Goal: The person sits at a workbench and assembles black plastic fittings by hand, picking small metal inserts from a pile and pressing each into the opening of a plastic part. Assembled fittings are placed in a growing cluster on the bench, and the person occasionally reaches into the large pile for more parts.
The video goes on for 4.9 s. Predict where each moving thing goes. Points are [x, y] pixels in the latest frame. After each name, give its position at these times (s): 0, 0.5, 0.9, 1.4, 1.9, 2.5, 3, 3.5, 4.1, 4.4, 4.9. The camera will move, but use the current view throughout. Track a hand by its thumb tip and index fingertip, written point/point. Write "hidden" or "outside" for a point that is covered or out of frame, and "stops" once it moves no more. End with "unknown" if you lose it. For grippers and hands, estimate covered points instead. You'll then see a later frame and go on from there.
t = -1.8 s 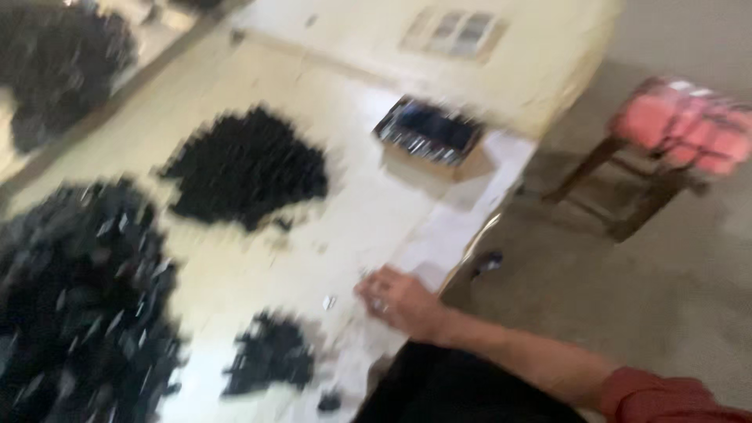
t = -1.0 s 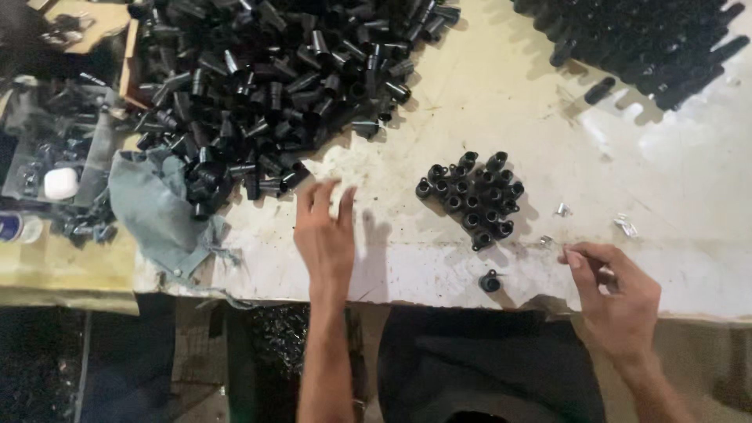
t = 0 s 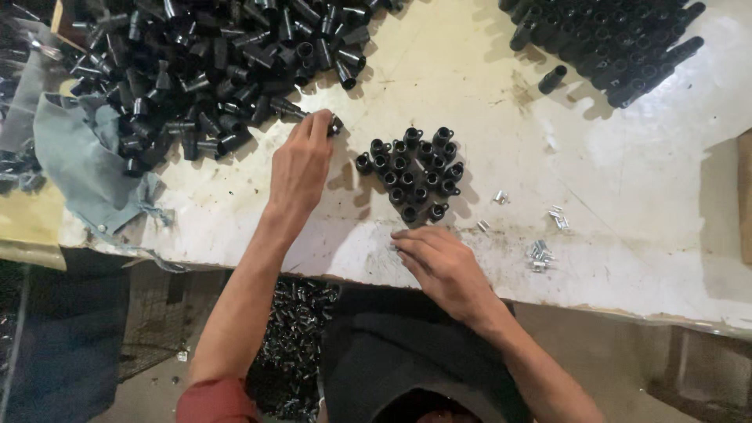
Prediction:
black plastic fitting: hidden [412, 276] [414, 275] [424, 267] [348, 210] [362, 191] stops
black plastic fitting: hidden hidden hidden hidden hidden [403, 242] [419, 254] hidden hidden hidden hidden
black plastic fitting: [333, 125] [333, 125] [333, 125] [333, 125] [333, 125] [333, 125] [333, 125] [333, 125] [413, 265] [415, 257] [388, 243]
small metal insert: [395, 239] [434, 261] [435, 264] [437, 261] hidden hidden hidden hidden hidden hidden hidden
small metal insert: [483, 226] [483, 226] [483, 226] [483, 226] [483, 226] [465, 258] [429, 258] hidden hidden hidden hidden
left hand: [332, 146]/[328, 118] [425, 278]/[413, 257] [437, 285]/[422, 253] [442, 280]/[428, 251] [369, 227]/[352, 201] [415, 250]/[398, 229] [417, 269]/[417, 242] [325, 179]/[333, 155] [427, 275]/[416, 248] [421, 273]/[414, 241] [394, 251]/[388, 226]
right hand: [406, 259]/[401, 244] [441, 270]/[444, 264] [445, 269]/[444, 267] [449, 274]/[443, 263] [473, 249]/[490, 227] [461, 264]/[466, 255] [440, 270]/[431, 253] [492, 225]/[492, 210] [452, 267]/[457, 257] [431, 263]/[429, 254] [475, 260]/[501, 235]

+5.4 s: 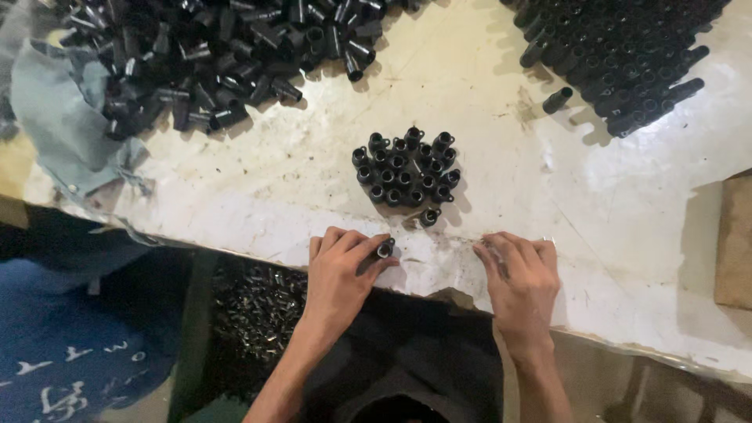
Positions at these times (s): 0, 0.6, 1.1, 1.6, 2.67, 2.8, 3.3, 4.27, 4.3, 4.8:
black plastic fitting: [383, 249] [398, 266] [368, 191] [368, 191] [368, 191] [368, 191] [368, 191] [368, 191] [368, 191] hidden
black plastic fitting: [286, 89] [286, 89] [286, 89] [398, 265] [352, 199] stops
black plastic fitting: hidden hidden hidden hidden [229, 116] [248, 93] [320, 227] [420, 278] [421, 277] [342, 192]
left hand: [391, 260]/[383, 234] [403, 279]/[405, 253] [324, 175]/[341, 159] [395, 264]/[383, 239] [325, 201]/[327, 183] [274, 116]/[269, 100] [331, 217]/[329, 203] [424, 286]/[425, 261] [423, 286]/[424, 260] [266, 156]/[263, 135]
right hand: [478, 252]/[487, 233] [410, 273]/[413, 260] [468, 257]/[465, 240] [459, 277]/[457, 260] [497, 258]/[498, 240] [495, 262]/[503, 243] [493, 295]/[484, 266] [437, 286]/[437, 276] [439, 288]/[442, 275] [490, 261]/[494, 244]

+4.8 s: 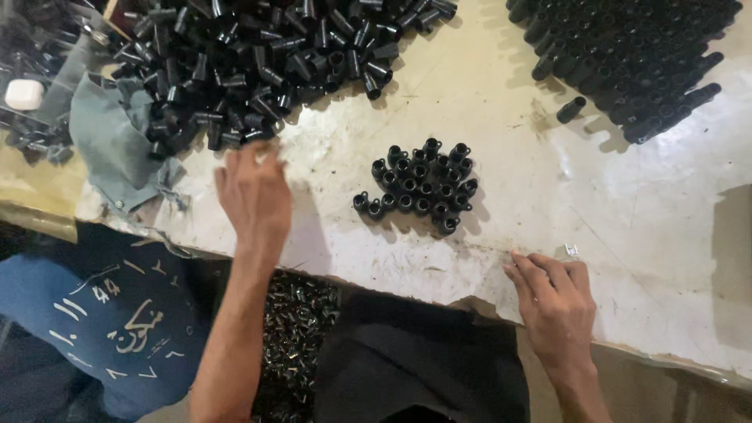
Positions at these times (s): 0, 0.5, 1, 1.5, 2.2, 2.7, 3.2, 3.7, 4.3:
black plastic fitting: hidden [381, 264] [431, 281] [399, 268] [411, 272] [417, 277] [386, 223] stops
black plastic fitting: hidden hidden hidden hidden hidden hidden [245, 121] [421, 273] [367, 249]
left hand: [291, 173]/[288, 154] [391, 273]/[376, 247] [441, 297]/[430, 266] [409, 280]/[400, 253] [422, 285]/[415, 260] [408, 285]/[409, 256] [259, 155]/[272, 128] [423, 296]/[414, 274] [383, 266]/[376, 236]
right hand: [510, 270]/[514, 253] [472, 286]/[480, 282] [460, 283]/[457, 271] [433, 261]/[434, 245] [447, 282]/[445, 268] [434, 292]/[452, 262] [508, 277]/[513, 264] [443, 300]/[446, 280] [485, 307]/[509, 280]

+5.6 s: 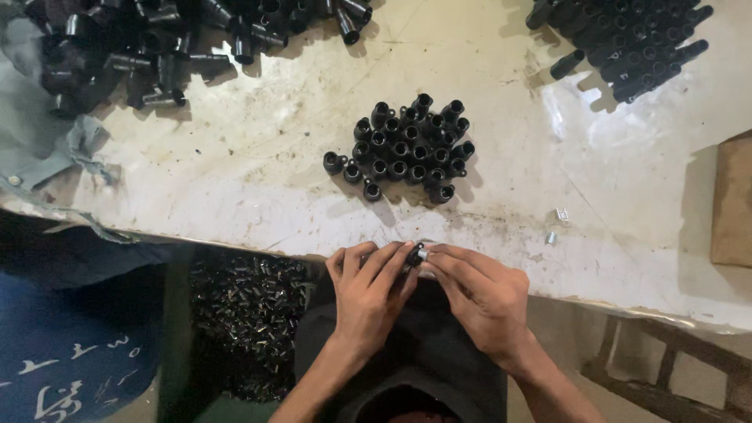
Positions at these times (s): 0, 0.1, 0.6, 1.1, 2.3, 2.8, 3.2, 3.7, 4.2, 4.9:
black plastic fitting: [414, 256] [412, 258] [310, 187] [336, 172] [336, 172] hidden hidden hidden hidden hidden
black plastic fitting: hidden hidden [206, 62] [274, 173] [308, 183] [333, 168] [333, 168] [333, 168] [333, 168] hidden
black plastic fitting: hidden hidden hidden hidden [154, 98] [194, 151] [289, 195] [413, 253] [416, 257] [322, 162]
left hand: [412, 275]/[407, 244] [411, 275]/[407, 245] [304, 193]/[293, 166] [288, 175]/[277, 150] [324, 202]/[312, 173] [204, 162]/[180, 119] [395, 285]/[425, 235] [409, 267]/[388, 209] [408, 271]/[413, 242] [246, 57]/[225, 29]
right hand: [430, 272]/[430, 257] [434, 273]/[427, 256] [522, 237]/[539, 222] [515, 251]/[526, 244] [514, 232]/[543, 211] [528, 222]/[532, 202] [545, 256]/[534, 230] [427, 266]/[429, 255] [427, 264]/[429, 251] [527, 227]/[533, 210]

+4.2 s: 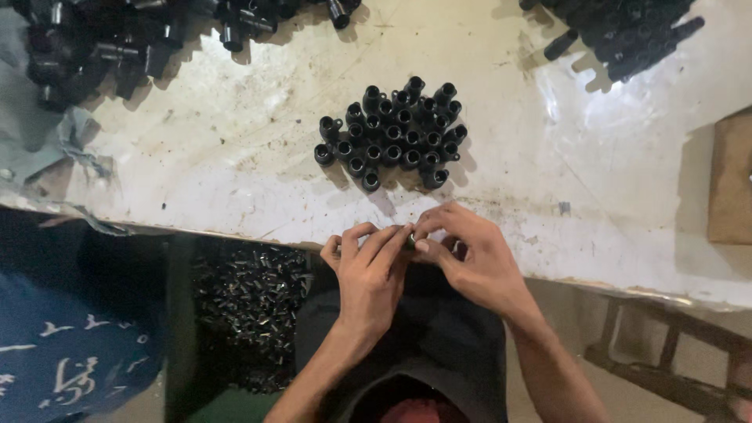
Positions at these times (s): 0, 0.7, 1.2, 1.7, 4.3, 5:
black plastic fitting: [410, 241] [314, 147] [314, 147] [314, 147] hidden hidden
black plastic fitting: hidden [218, 29] [392, 239] [437, 239] [315, 157] [315, 157]
black plastic fitting: hidden hidden hidden hidden outside [421, 233]
small metal insert: [564, 208] [564, 208] [564, 208] [481, 235] hidden hidden
left hand: [404, 257]/[408, 227] [235, 45]/[212, 16] [389, 257]/[381, 232] [429, 256]/[433, 224] [336, 12]/[328, 1] [434, 249]/[433, 221]
right hand: [422, 248]/[424, 235] [522, 210]/[528, 193] [546, 228]/[562, 200] [480, 244]/[487, 236] unknown

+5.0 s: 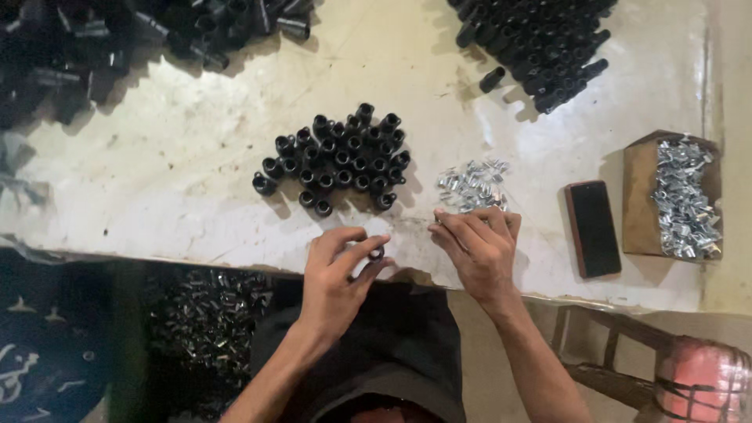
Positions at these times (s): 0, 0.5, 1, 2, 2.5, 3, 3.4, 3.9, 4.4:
black plastic fitting: [374, 253] [394, 253] [398, 248] [259, 150] hidden hidden hidden hidden hidden
black plastic fitting: hidden hidden hidden [187, 101] [356, 258] [359, 259] [358, 263] [304, 227] [249, 190]
small metal insert: hidden [447, 220] [403, 246] hidden hidden hidden hidden hidden hidden
left hand: [385, 269]/[383, 241] [395, 266]/[393, 238] [393, 263]/[394, 237] [189, 111]/[193, 86] [364, 266]/[351, 240] [366, 271]/[356, 251] [370, 266]/[356, 255] [371, 266]/[359, 254] [266, 204]/[244, 183]
right hand: [432, 237]/[439, 213] [418, 241]/[428, 224] [395, 267]/[408, 246] [435, 257]/[427, 234] [386, 261]/[386, 243] [364, 272]/[358, 241] [380, 274]/[357, 256] [383, 279]/[354, 261] [436, 208]/[447, 172]

